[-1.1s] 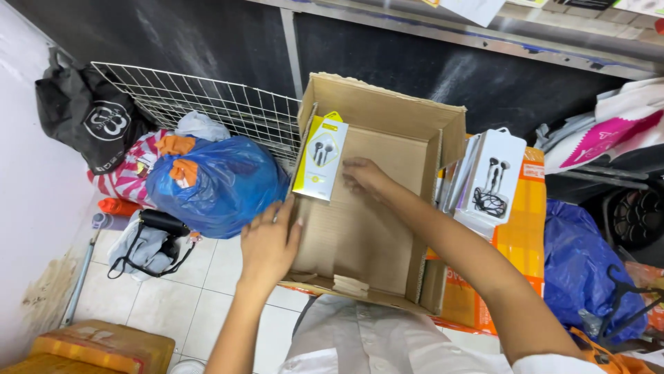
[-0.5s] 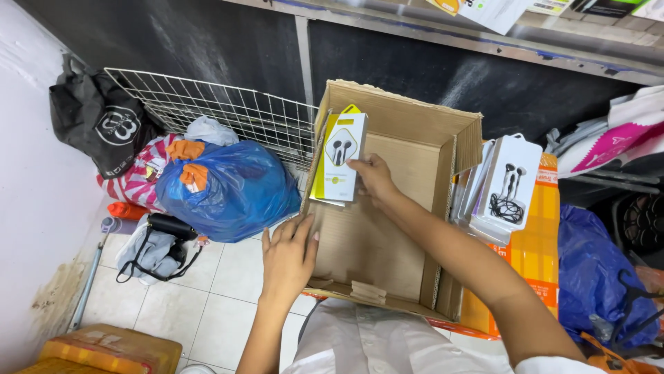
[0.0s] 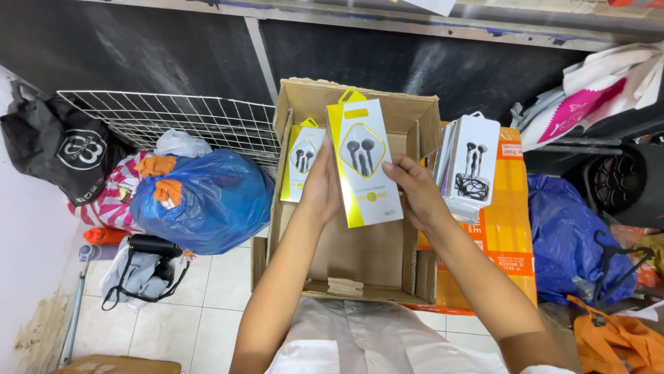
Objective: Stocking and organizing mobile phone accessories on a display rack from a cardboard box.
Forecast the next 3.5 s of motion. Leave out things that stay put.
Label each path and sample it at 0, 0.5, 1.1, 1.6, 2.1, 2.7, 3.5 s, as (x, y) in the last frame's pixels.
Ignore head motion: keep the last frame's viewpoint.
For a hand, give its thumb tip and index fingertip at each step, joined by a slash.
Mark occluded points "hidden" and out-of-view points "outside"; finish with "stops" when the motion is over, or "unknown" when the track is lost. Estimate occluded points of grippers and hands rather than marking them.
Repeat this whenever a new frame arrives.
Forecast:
stack of yellow and white earphone boxes: (365, 162) (360, 152) (355, 155) (352, 163) (352, 165) (354, 165) (359, 166)
left hand: (324, 141)/(350, 131) (315, 121)/(353, 105) (340, 146)/(352, 116) (330, 146)/(348, 123) (320, 145)/(340, 118) (325, 152)/(347, 119) (347, 168)/(353, 128)
right hand: (385, 164)/(376, 160) (407, 205)/(401, 191) (384, 208)/(378, 209) (383, 211)/(379, 206) (383, 212)/(376, 198) (386, 214)/(380, 205) (390, 217)/(386, 208)

